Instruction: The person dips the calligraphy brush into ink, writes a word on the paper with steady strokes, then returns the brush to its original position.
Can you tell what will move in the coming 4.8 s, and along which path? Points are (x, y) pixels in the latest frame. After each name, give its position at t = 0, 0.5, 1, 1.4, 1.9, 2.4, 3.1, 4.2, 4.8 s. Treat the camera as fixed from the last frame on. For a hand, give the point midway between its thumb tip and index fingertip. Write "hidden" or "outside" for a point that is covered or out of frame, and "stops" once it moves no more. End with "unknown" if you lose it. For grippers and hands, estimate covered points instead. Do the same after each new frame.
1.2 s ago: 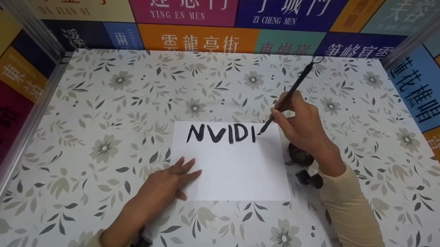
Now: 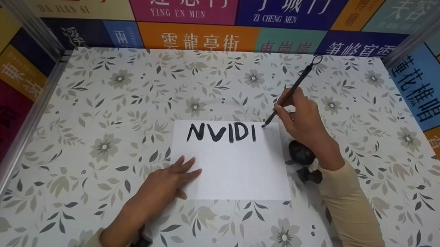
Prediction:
black calligraphy brush: (287, 96) (284, 98) (280, 102) (277, 103) (278, 103) (292, 94) (290, 96) (290, 99) (292, 100)
right hand: (282, 100) (278, 102) (275, 106) (272, 109) (273, 109) (285, 98) (284, 97) (285, 103) (288, 104)

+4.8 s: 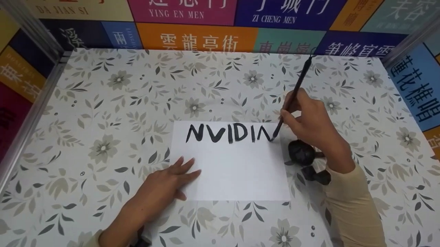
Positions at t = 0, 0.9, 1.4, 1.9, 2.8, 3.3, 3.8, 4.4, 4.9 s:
black calligraphy brush: (291, 100) (287, 100) (286, 101) (286, 101) (285, 101) (318, 93) (363, 85) (334, 119) (322, 136)
right hand: (287, 105) (280, 104) (279, 105) (280, 105) (280, 106) (309, 95) (360, 82) (336, 107) (322, 119)

